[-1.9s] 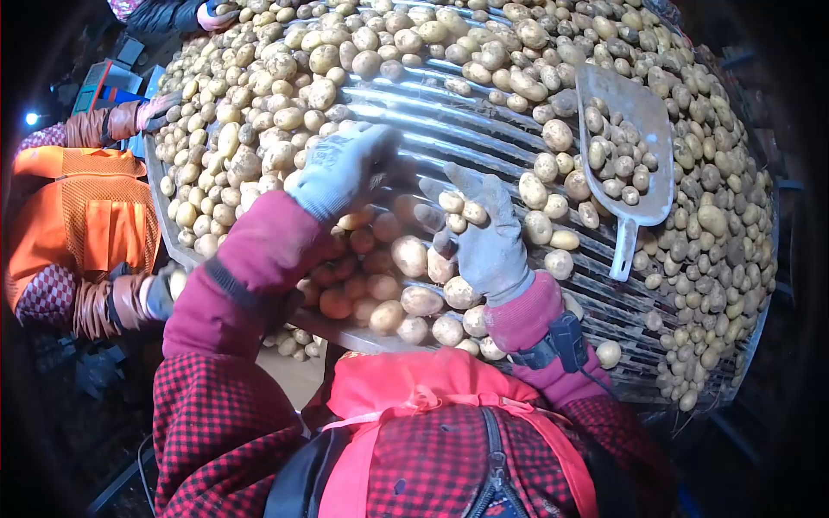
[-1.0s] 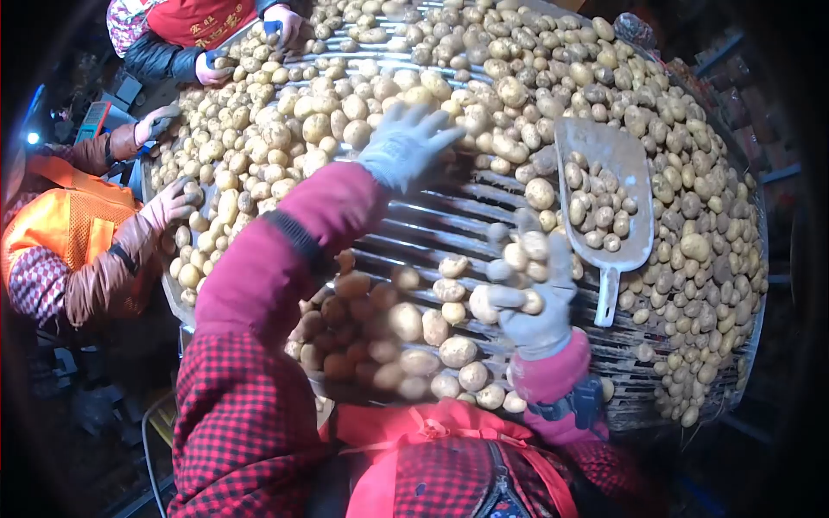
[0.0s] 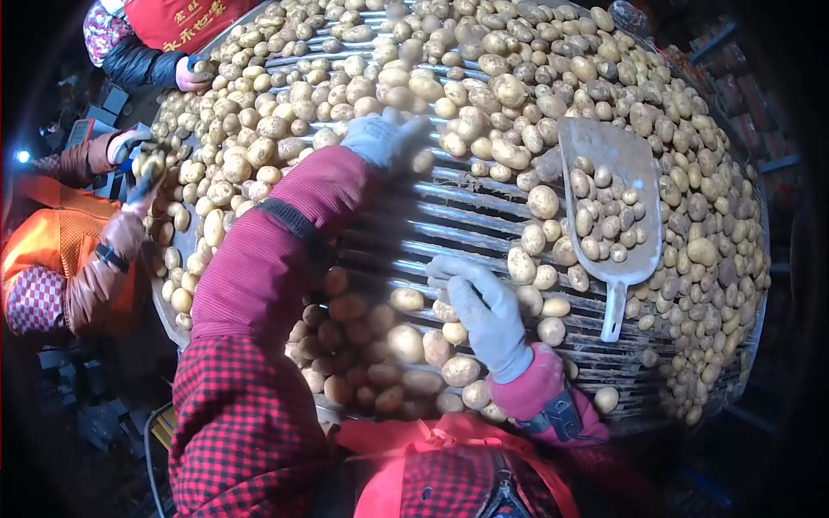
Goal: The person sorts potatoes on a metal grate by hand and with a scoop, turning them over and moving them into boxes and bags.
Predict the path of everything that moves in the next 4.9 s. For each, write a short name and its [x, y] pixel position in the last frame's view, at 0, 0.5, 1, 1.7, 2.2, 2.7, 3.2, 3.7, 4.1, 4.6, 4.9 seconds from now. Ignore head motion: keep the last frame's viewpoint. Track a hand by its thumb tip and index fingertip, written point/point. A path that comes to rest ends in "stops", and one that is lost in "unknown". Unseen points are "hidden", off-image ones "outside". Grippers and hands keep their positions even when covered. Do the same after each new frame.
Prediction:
handful of small potatoes: hidden hidden [508, 295] [515, 290] [513, 287] [509, 288] [517, 251] [507, 266] [507, 290] [505, 323] [521, 305]
round pale potato: hidden hidden hidden hidden hidden [352, 167] [220, 463] [318, 516] hidden hidden hidden
left hand: [404, 155]/[428, 119] [441, 207]/[460, 182] [547, 156]/[561, 119] [393, 160]/[398, 121] [495, 114]/[500, 87] [375, 181]/[363, 135] [201, 459]/[206, 446] [298, 517]/[301, 508] [250, 479]/[241, 476] [363, 260]/[375, 229] [405, 206]/[409, 191]
right hand: [457, 280]/[441, 263] [519, 242]/[476, 228] [533, 260]/[495, 251] [544, 254]/[504, 247] [541, 252]/[501, 245] [537, 249]/[501, 243] [529, 245]/[492, 232] [502, 257]/[469, 237] [482, 281]/[469, 245] [531, 285]/[492, 280] [547, 267]/[506, 260]

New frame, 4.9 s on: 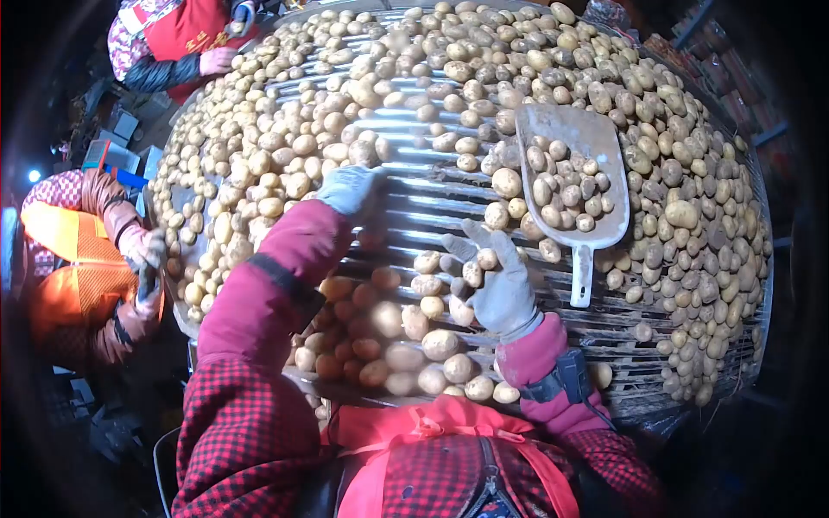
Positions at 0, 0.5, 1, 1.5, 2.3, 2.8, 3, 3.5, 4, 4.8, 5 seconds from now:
gray plastic scoop: [574, 179] [574, 179] [574, 179] [574, 179] [461, 154] [245, 461] [221, 492] [212, 479] [268, 420] [690, 78] [662, 74]
handful of small potatoes: [479, 267] [475, 246] [610, 192] hidden hidden hidden hidden hidden hidden hidden hidden
batch of small potatoes: [567, 186] [567, 186] [567, 186] [567, 186] [465, 172] [251, 466] [222, 493] hidden hidden hidden hidden
left hand: [381, 196]/[383, 184] [436, 139]/[453, 121] [465, 130]/[469, 116] [492, 157]/[494, 124] [329, 454]/[314, 440] [334, 505]/[322, 497] outside outside [285, 462]/[276, 436] [345, 235]/[339, 201] [351, 235]/[343, 199]
right hand: [498, 229]/[462, 228] [498, 215]/[467, 216] [615, 169]/[595, 148] [634, 248]/[629, 233] [541, 294]/[521, 266] [271, 501]/[279, 495] [229, 498]/[235, 500] [212, 480]/[218, 483] [355, 504]/[355, 493] [708, 147]/[719, 160] [668, 124]/[680, 143]

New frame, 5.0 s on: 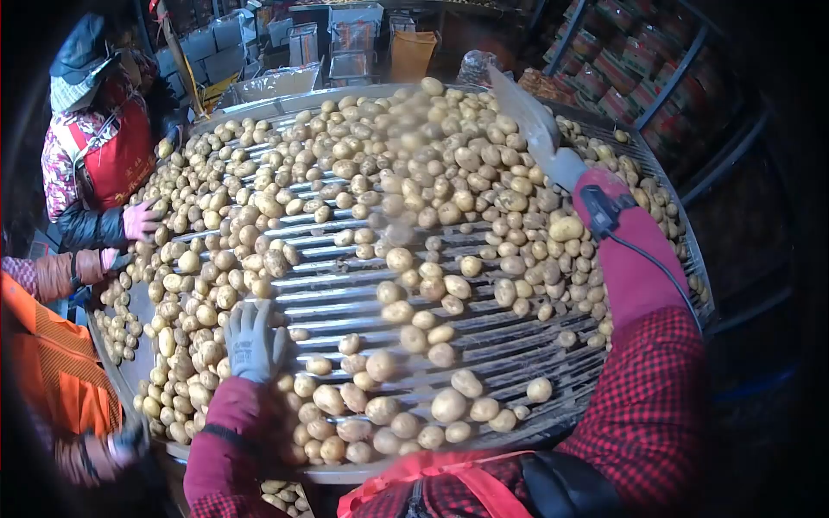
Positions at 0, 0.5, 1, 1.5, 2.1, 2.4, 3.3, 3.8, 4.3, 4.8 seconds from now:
gray plastic scoop: [525, 114] [479, 133] [382, 139] [384, 84] [438, 86] [453, 81] [370, 90] [348, 129] [392, 125] [329, 145]
right hand: [535, 157]/[550, 169] [484, 196]/[492, 208] [368, 205]/[371, 215] [409, 138]/[422, 140] [461, 117]/[470, 109] [467, 106]/[479, 110] [399, 147]/[404, 144] [369, 168]/[378, 170] [390, 172]/[398, 182] [326, 220]/[333, 232]

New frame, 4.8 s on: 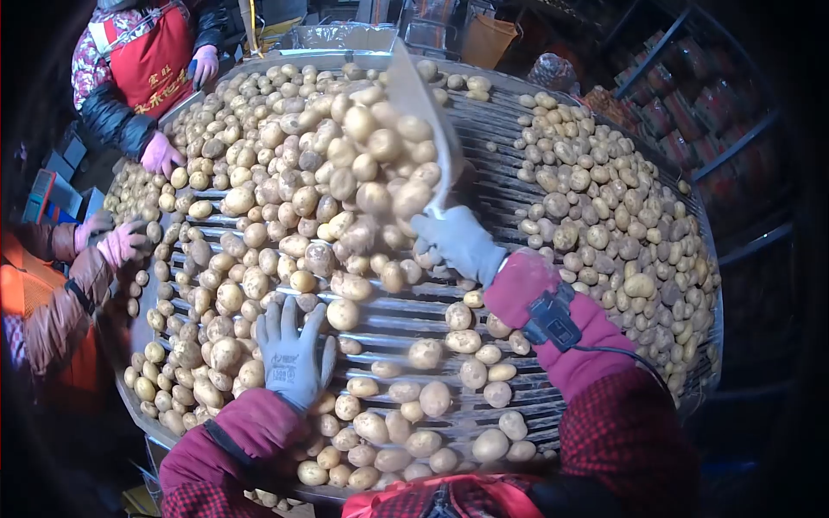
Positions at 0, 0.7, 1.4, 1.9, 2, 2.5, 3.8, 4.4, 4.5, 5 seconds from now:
gray plastic scoop: [424, 123] [382, 97] [511, 159] [523, 170] [523, 170] [522, 167] [527, 171] stops
rough brown potato: hidden hidden [370, 188] [396, 220] [402, 227] outside hidden hidden hidden hidden
large oblong potato: hidden [269, 246] [269, 246] [269, 246] [269, 246] hidden hidden [263, 270] [231, 396] outside
right hand: [410, 221]/[413, 236] [435, 138]/[436, 129] [514, 234]/[513, 255] [519, 222]/[510, 235] [517, 222]/[508, 236] [519, 214]/[508, 210] [523, 222]/[513, 235] [521, 222]/[510, 226] [522, 222]/[505, 227] [518, 214]/[506, 223]

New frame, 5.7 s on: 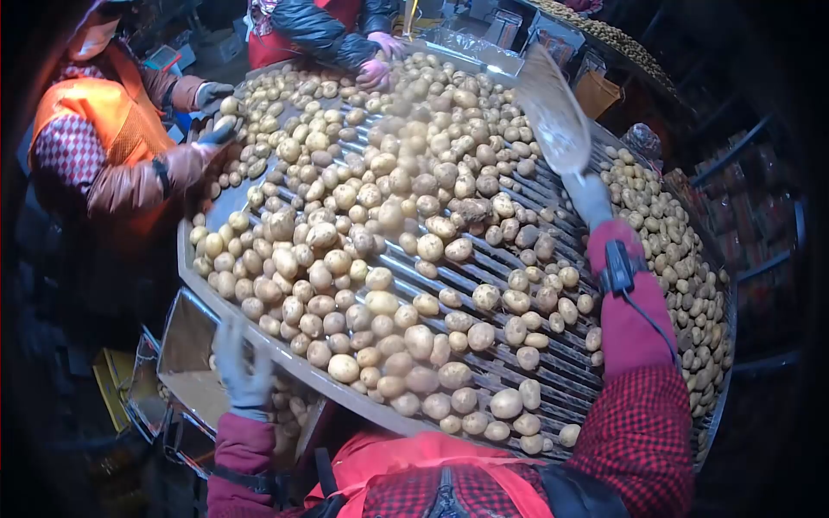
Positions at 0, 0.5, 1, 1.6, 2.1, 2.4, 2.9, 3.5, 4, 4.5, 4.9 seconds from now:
gray plastic scoop: [554, 114] [492, 87] [591, 213] [612, 226] [597, 359] [563, 268] [578, 365] [464, 198] [394, 123] [461, 102] [598, 188]
oval tan potato: hidden hidden hidden hidden [301, 308] [305, 333] [309, 334] [308, 326] [303, 330] stops
left hand: [258, 351]/[238, 323] [302, 328]/[292, 301] [430, 131]/[436, 98] [449, 109]/[449, 94] [303, 314]/[288, 282] [311, 341]/[298, 311] stops
right hand: [562, 178]/[566, 179] [543, 133]/[545, 125] [589, 273]/[585, 282] [597, 287]/[593, 295] [555, 414]/[549, 417] [530, 339]/[525, 351] [624, 404]/[613, 420] [496, 211]/[491, 221] [417, 116]/[415, 114] [492, 115]/[508, 114] [601, 220]/[613, 223]

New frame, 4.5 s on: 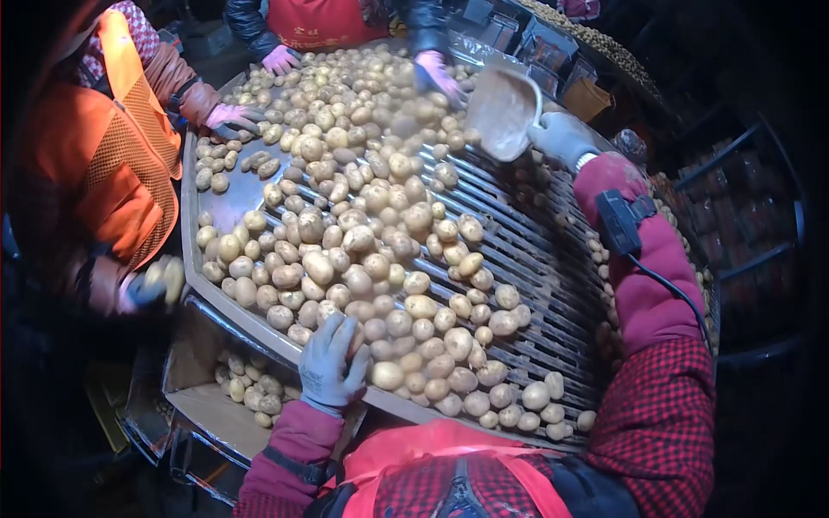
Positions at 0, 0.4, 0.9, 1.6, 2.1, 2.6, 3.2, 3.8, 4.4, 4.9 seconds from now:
gray plastic scoop: [503, 113] [611, 198] [560, 145] [687, 241] [699, 385] [679, 341] [574, 265] [700, 408] [699, 399] [699, 337]
oval tan potato: [352, 339] [355, 341] [358, 334] [353, 343] [349, 337] [352, 339] [349, 326] [491, 318] [518, 315] [516, 310]
left hand: [363, 353]/[350, 319] [361, 350]/[351, 319] [363, 351]/[351, 321] [362, 348]/[340, 313] [364, 346]/[346, 314] [359, 343]/[345, 313] [360, 336]/[341, 296] [485, 339]/[500, 309] [521, 338]/[516, 311] [523, 335]/[512, 305]
right hand: [533, 128]/[544, 128] [614, 227]/[622, 229] [532, 179]/[532, 184] [659, 286]/[645, 295] [674, 403]/[668, 413] [650, 362]/[637, 378] [582, 320]/[576, 328] [669, 430]/[657, 443] [677, 416]/[667, 424] [669, 357]/[659, 371]

